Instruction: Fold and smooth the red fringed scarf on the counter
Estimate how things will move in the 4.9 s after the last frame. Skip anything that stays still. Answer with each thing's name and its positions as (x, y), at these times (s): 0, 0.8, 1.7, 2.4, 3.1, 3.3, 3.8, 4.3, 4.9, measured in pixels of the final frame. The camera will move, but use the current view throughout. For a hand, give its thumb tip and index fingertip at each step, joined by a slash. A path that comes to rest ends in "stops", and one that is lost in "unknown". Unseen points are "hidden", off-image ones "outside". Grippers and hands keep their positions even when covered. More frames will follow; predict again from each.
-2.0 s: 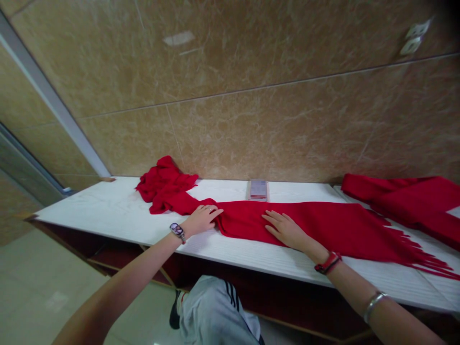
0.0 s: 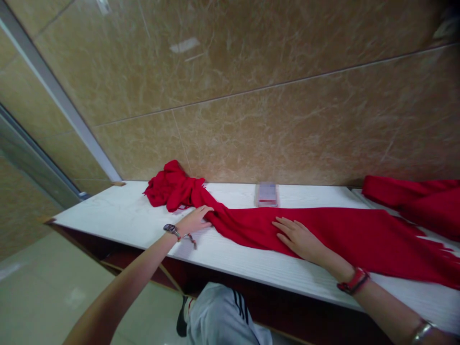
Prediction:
red fringed scarf: (244, 226) (247, 227) (248, 227) (247, 228) (249, 229) (255, 227) (261, 224) (261, 229) (262, 225)
left hand: (209, 222)/(214, 211) (217, 221)/(229, 219) (170, 221)/(175, 221) (217, 218)/(230, 213) (223, 237)/(228, 234) (234, 240)/(246, 236) (246, 235)/(252, 236) (247, 241)/(252, 242) (245, 234)/(251, 236)
right hand: (278, 234)/(271, 224) (278, 233)/(271, 224) (279, 234)/(272, 224) (279, 234)/(272, 224) (278, 243)/(267, 233) (281, 248)/(269, 242) (285, 237)/(277, 236) (299, 252)/(298, 255) (311, 243)/(302, 242)

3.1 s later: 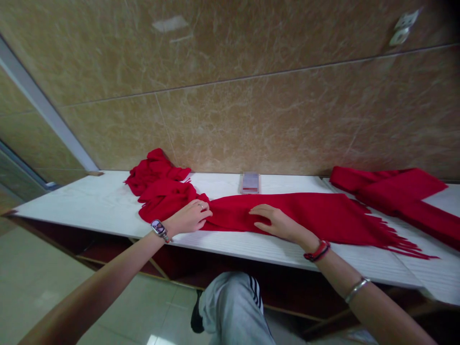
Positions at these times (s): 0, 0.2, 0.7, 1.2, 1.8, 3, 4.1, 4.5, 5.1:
red fringed scarf: (231, 213) (237, 211) (243, 208) (243, 212) (244, 209) (241, 210) (243, 212) stops
left hand: (207, 221)/(211, 219) (218, 224)/(229, 220) (229, 219)/(234, 220) (230, 224)/(234, 225) (228, 218)/(233, 220) (270, 224)/(274, 215) (265, 227)/(253, 203) stops
right hand: (256, 224)/(247, 216) (259, 228)/(248, 224) (263, 219)/(257, 218) (274, 230)/(273, 233) (285, 222)/(278, 223) (287, 235)/(275, 228) (265, 212)/(257, 201) unknown

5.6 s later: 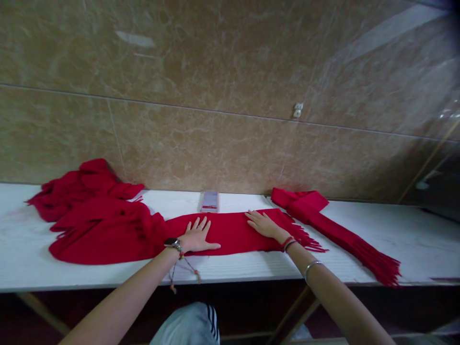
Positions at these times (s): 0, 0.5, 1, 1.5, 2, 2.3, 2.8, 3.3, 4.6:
red fringed scarf: (201, 233) (202, 232) (193, 236) (180, 239) (175, 241) stops
right hand: (252, 221)/(248, 213) (255, 221)/(251, 210) (239, 236)/(234, 227) (171, 247)/(165, 233) unknown

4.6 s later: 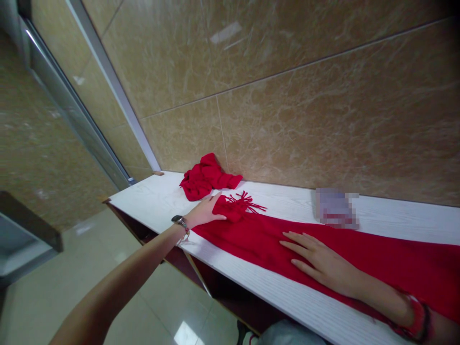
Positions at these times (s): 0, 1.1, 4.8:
left hand: (225, 217)/(223, 193) (212, 206)/(224, 200) (155, 199)/(154, 198)

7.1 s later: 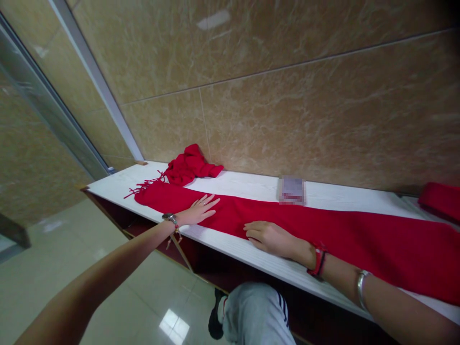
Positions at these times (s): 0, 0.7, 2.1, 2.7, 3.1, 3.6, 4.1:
left hand: (216, 212)/(221, 201) (229, 211)/(237, 208) (214, 206)/(211, 203) (214, 206)/(211, 202) (216, 207)/(212, 199) (216, 207)/(207, 199) (216, 207)/(208, 199)
right hand: (250, 239)/(245, 239) (250, 234)/(243, 220) (227, 201)/(222, 202) (221, 194)/(223, 190) (223, 196)/(224, 195) (218, 197)/(217, 194) (219, 195)/(217, 193)

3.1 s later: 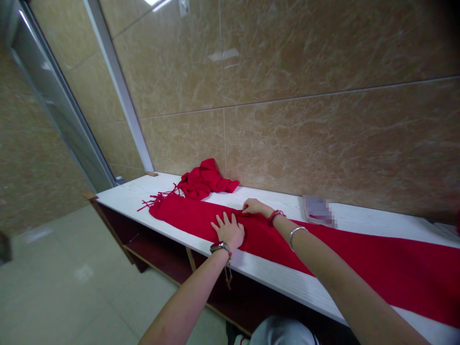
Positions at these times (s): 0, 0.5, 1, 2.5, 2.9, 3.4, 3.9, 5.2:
red fringed scarf: (267, 239) (267, 239) (268, 238) (280, 237) (294, 239) (292, 238) (300, 243) (276, 235)
left hand: (239, 225)/(233, 215) (238, 225)/(228, 215) (239, 224)/(229, 215) (251, 220)/(249, 211) (272, 222)/(272, 215) (265, 223)/(260, 212) (284, 241)/(284, 229) (252, 229)/(251, 218)
right hand: (244, 212)/(243, 212) (239, 213)/(236, 210) (238, 211)/(236, 209) (287, 233)/(285, 221) (335, 242)/(334, 229) (341, 244)/(337, 230) (324, 257)/(311, 240) (298, 256)/(289, 239)

